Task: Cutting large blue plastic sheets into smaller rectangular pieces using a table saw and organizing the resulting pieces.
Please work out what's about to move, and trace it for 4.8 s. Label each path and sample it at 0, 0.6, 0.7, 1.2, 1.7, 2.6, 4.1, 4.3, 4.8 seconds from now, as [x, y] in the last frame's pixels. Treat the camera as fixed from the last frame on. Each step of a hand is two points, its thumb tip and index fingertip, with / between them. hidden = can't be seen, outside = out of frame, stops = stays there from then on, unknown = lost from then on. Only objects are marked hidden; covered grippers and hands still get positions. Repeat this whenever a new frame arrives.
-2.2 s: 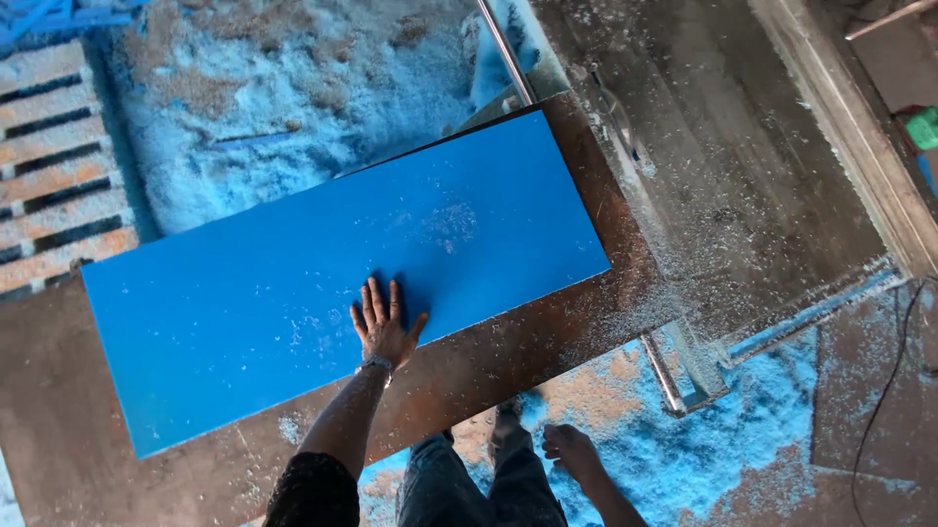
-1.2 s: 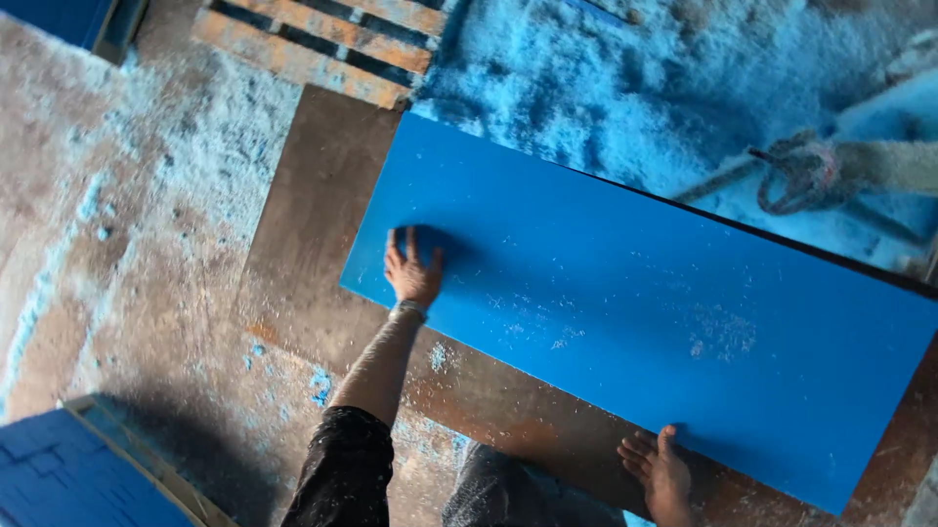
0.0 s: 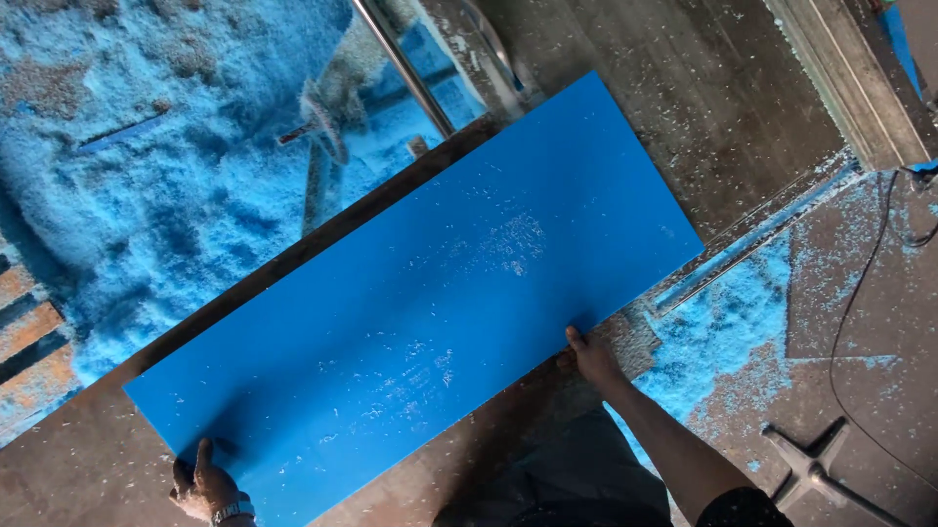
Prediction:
large blue plastic sheet: [421, 313] [482, 256] [493, 249] [489, 260] [484, 263] [511, 243] [538, 213] [537, 215] [575, 185]
left hand: [206, 447]/[180, 461] [435, 347]/[373, 348] [493, 340]/[432, 335] [446, 385]/[401, 384] [319, 398]/[278, 409] [299, 367]/[271, 389] [343, 322]/[313, 346] [340, 324]/[310, 351] [404, 319]/[336, 323]
right hand: [565, 331]/[574, 357] [683, 149]/[701, 173] [680, 84]/[681, 98] [698, 124]/[699, 160] [693, 279]/[683, 294] [683, 238]/[673, 269] [722, 191]/[710, 218] [714, 193]/[713, 209] [707, 206]/[743, 201]

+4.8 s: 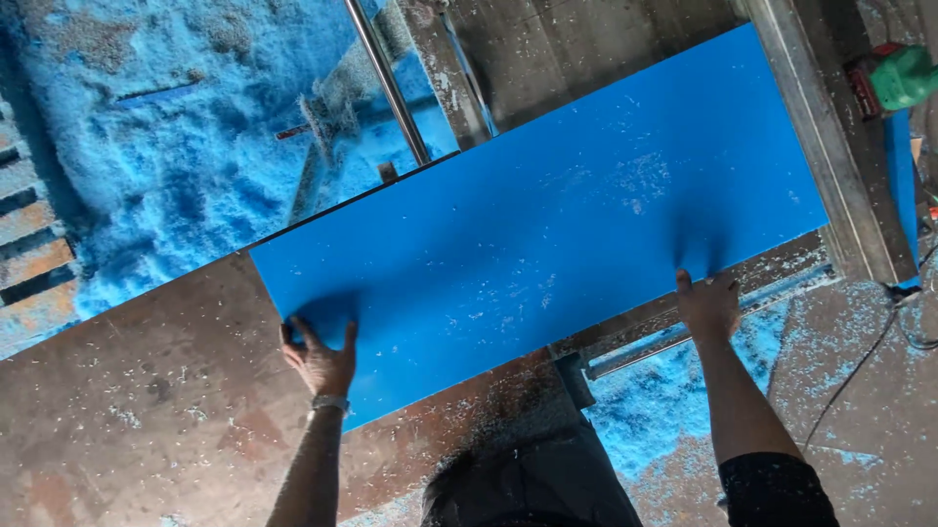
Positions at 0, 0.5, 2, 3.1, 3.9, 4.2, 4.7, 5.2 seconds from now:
large blue plastic sheet: [542, 230] [516, 245] [542, 230] [542, 229] [543, 227] [542, 227] [524, 234] [519, 230]
left hand: [354, 325]/[288, 317] [460, 381]/[413, 327] [465, 382]/[419, 329] [465, 378]/[420, 328] stops
right hand: [674, 273]/[713, 276] [645, 300]/[646, 243] [652, 301]/[662, 245] [653, 302]/[662, 241] [651, 301]/[661, 241] [652, 301]/[662, 241] [648, 294]/[660, 237] [642, 296]/[654, 239]

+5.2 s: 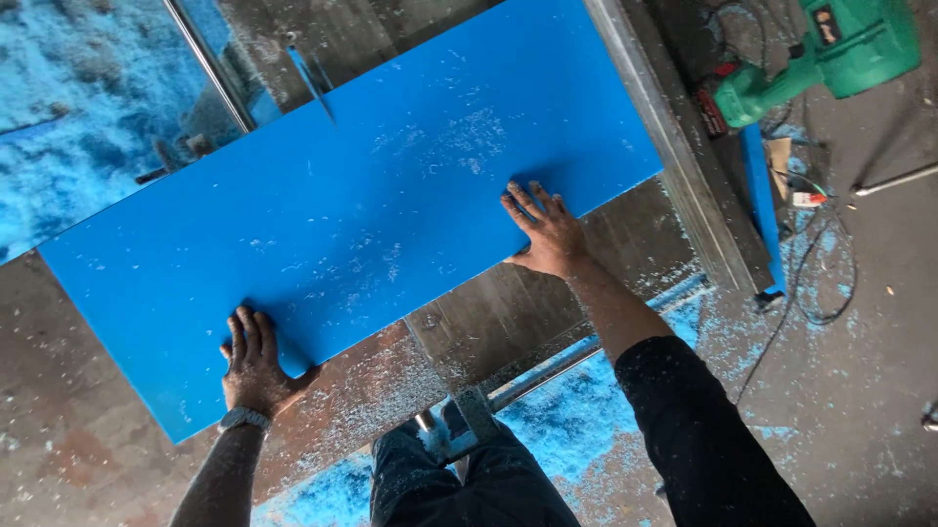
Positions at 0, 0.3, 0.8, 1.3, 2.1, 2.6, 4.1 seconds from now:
large blue plastic sheet: [363, 202] [387, 197] [389, 196] [380, 196] [380, 191] [389, 194] [249, 260]

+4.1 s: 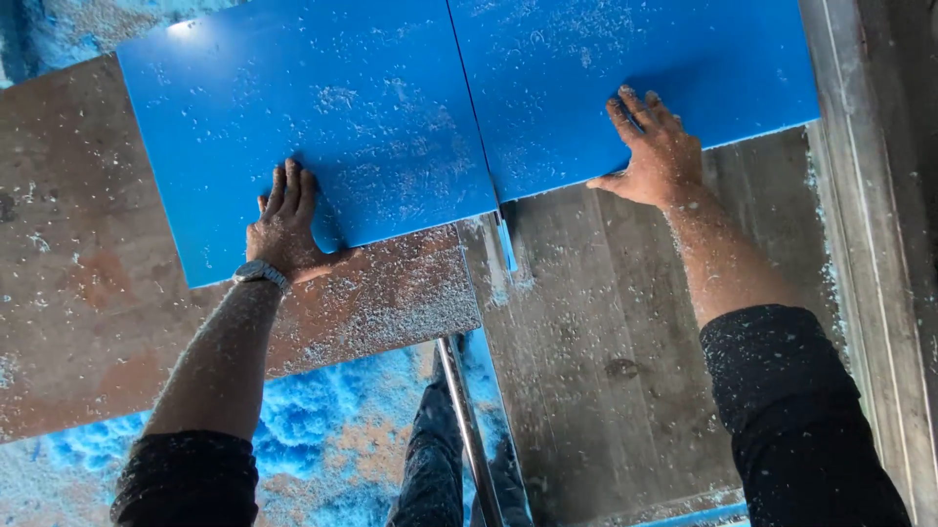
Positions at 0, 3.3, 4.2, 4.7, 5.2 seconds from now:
large blue plastic sheet: [311, 117] outside outside outside outside
small blue plastic panel: [630, 59] outside outside outside outside
left hand: [356, 256]/[303, 171] [76, 54]/[100, 70] outside outside outside

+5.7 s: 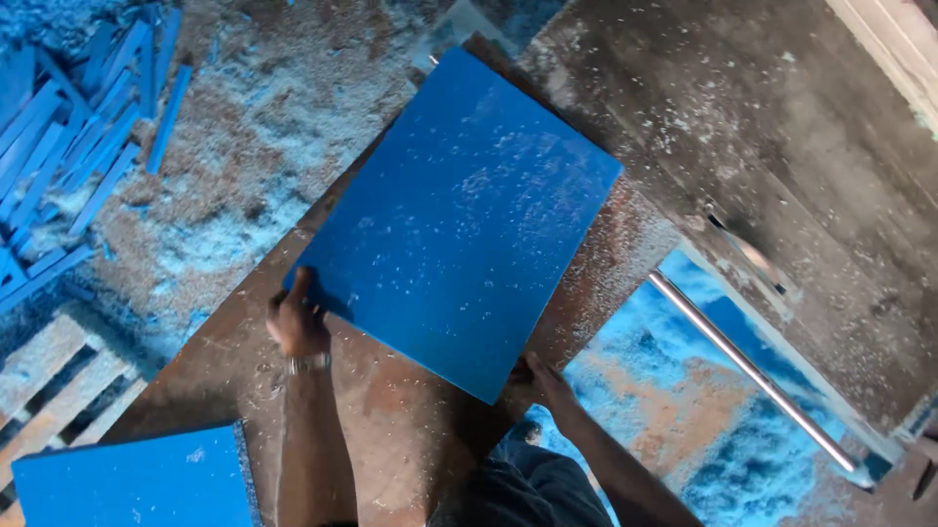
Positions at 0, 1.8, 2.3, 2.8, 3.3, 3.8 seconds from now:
large blue plastic sheet: [457, 222] outside outside [933, 508] outside outside
right hand: [544, 361]/[531, 359] [842, 517]/[817, 505] outside outside outside outside

